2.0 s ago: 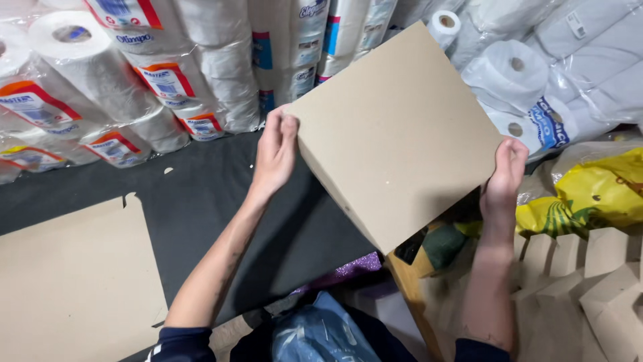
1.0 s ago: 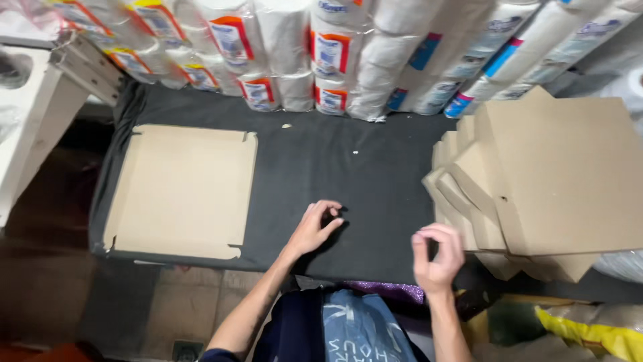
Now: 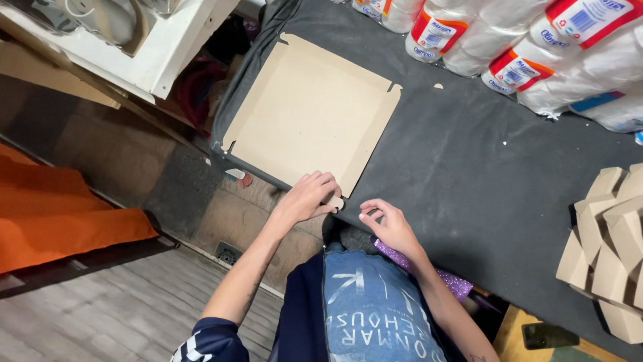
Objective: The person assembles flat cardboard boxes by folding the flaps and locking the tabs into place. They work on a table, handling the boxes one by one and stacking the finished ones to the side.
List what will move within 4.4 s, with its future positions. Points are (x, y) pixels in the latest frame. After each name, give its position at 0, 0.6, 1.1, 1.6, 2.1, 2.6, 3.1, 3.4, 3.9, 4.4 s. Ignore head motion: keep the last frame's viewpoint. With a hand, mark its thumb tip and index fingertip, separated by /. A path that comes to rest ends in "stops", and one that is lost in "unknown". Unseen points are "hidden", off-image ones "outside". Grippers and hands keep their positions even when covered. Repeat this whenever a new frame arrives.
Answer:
foldable cardboard box tray: (311, 119) (326, 122) (405, 190) (473, 145) (447, 178) (452, 173) (456, 170) (454, 169) (459, 169) (468, 166)
left hand: (335, 214)/(336, 196) (319, 195)/(313, 185) (356, 162)/(344, 151) (390, 139)/(389, 123) (387, 147)/(399, 153) (456, 262)/(462, 240) (484, 248)/(473, 247) (485, 252)/(472, 246) (389, 205)/(411, 208) (404, 194)/(402, 188)
right hand: (363, 217)/(363, 206) (370, 170)/(383, 150) (465, 240)/(476, 209) (551, 223)/(546, 220) (513, 248)/(510, 237) (502, 263)/(503, 255) (495, 262)/(497, 260) (485, 258)/(485, 257) (507, 258)/(507, 251) (410, 248)/(416, 228)

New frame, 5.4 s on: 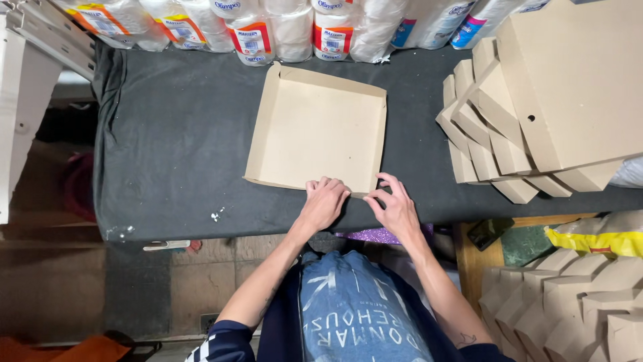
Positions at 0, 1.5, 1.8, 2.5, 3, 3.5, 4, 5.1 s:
foldable cardboard box tray: (320, 131) (309, 132) (309, 131) (318, 136) (316, 139) (305, 131) stops
left hand: (349, 193)/(347, 197) (335, 190)/(327, 193) (338, 188)/(335, 192) (269, 213)/(285, 186) (282, 193)/(276, 185) (328, 190)/(324, 194) (329, 192)/(329, 191) (354, 195)/(349, 196)
right hand: (367, 198)/(371, 198) (357, 200)/(359, 199) (360, 195)/(362, 195) (384, 182)/(383, 174) (354, 201)/(357, 189) (347, 203)/(350, 202) (335, 197)/(343, 198) (366, 193)/(369, 188)

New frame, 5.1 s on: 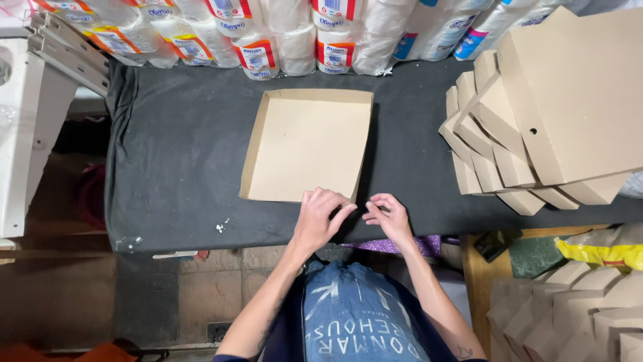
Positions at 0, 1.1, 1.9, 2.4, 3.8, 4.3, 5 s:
foldable cardboard box tray: (307, 146) (498, 116) (611, 76) (607, 79) stops
left hand: (355, 207)/(349, 208) (356, 125)/(361, 110) (549, 74)/(526, 64) (429, 137)/(420, 130) (331, 172)/(319, 139) (275, 172)/(274, 142) (240, 171)/(269, 141)
right hand: (368, 204)/(371, 199) (619, 171)/(637, 153) outside outside (338, 175)/(351, 140) (412, 148)/(394, 120) (431, 150)/(400, 129)

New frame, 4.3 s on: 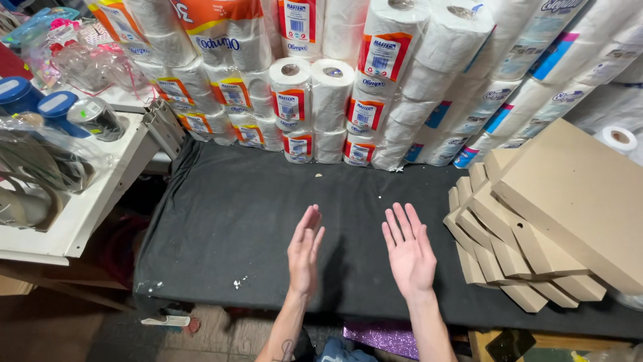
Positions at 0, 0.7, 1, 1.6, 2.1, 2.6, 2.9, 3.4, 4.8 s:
left hand: (310, 231)/(311, 208) (278, 229)/(303, 210) (332, 218)/(328, 198) (357, 251)/(348, 224) (372, 300)/(373, 284) (334, 249)/(335, 244) (321, 199)/(322, 178) (313, 187)/(319, 184) (299, 321)/(299, 318)
right hand: (421, 226)/(407, 204) (437, 231)/(411, 213) (392, 224)/(388, 206) (355, 257)/(362, 232) (340, 300)/(335, 274) (360, 300)/(357, 293) (363, 301)/(365, 291) (367, 299)/(370, 287) (304, 325)/(301, 311)

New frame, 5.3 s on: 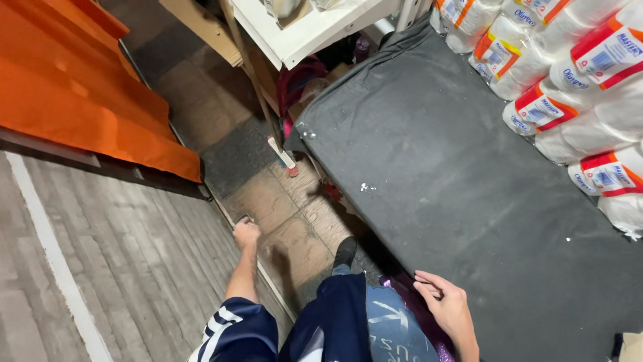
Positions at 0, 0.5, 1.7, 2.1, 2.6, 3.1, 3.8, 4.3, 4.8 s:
left hand: (256, 225)/(252, 219) (279, 202)/(276, 205) (453, 284)/(466, 260) (451, 283)/(461, 259) unknown
right hand: (418, 287)/(416, 276) (434, 287)/(431, 280) (522, 349)/(515, 361) outside outside outside outside outside outside

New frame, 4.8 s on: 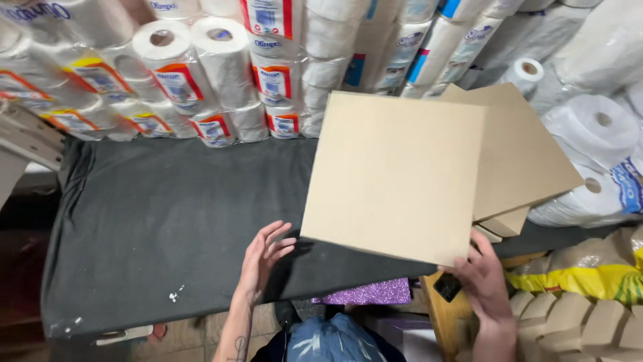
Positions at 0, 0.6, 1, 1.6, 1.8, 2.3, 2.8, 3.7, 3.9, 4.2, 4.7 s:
foldable cardboard box tray: (394, 176) (298, 218) (299, 216) (294, 207) (290, 210) (280, 205) (282, 203) (281, 202) (275, 204) (275, 202) (280, 207)
left hand: (261, 235)/(281, 224) (244, 224)/(240, 220) (250, 226)/(245, 218) (226, 226)/(238, 217) (231, 224)/(232, 214) (319, 258)/(314, 254) (323, 249)/(316, 254) (283, 273)/(269, 264) (308, 261)/(302, 261) (309, 256)/(309, 258) (291, 280)/(292, 261)
right hand: (457, 262)/(458, 224) (346, 237)/(353, 228) (346, 222)/(350, 215) (347, 220)/(349, 205) (340, 224)/(345, 205) (334, 255)/(332, 253) (336, 253)/(335, 251) (319, 270)/(317, 263) (319, 267)/(318, 263) (319, 260)/(319, 259) (342, 256)/(344, 255)

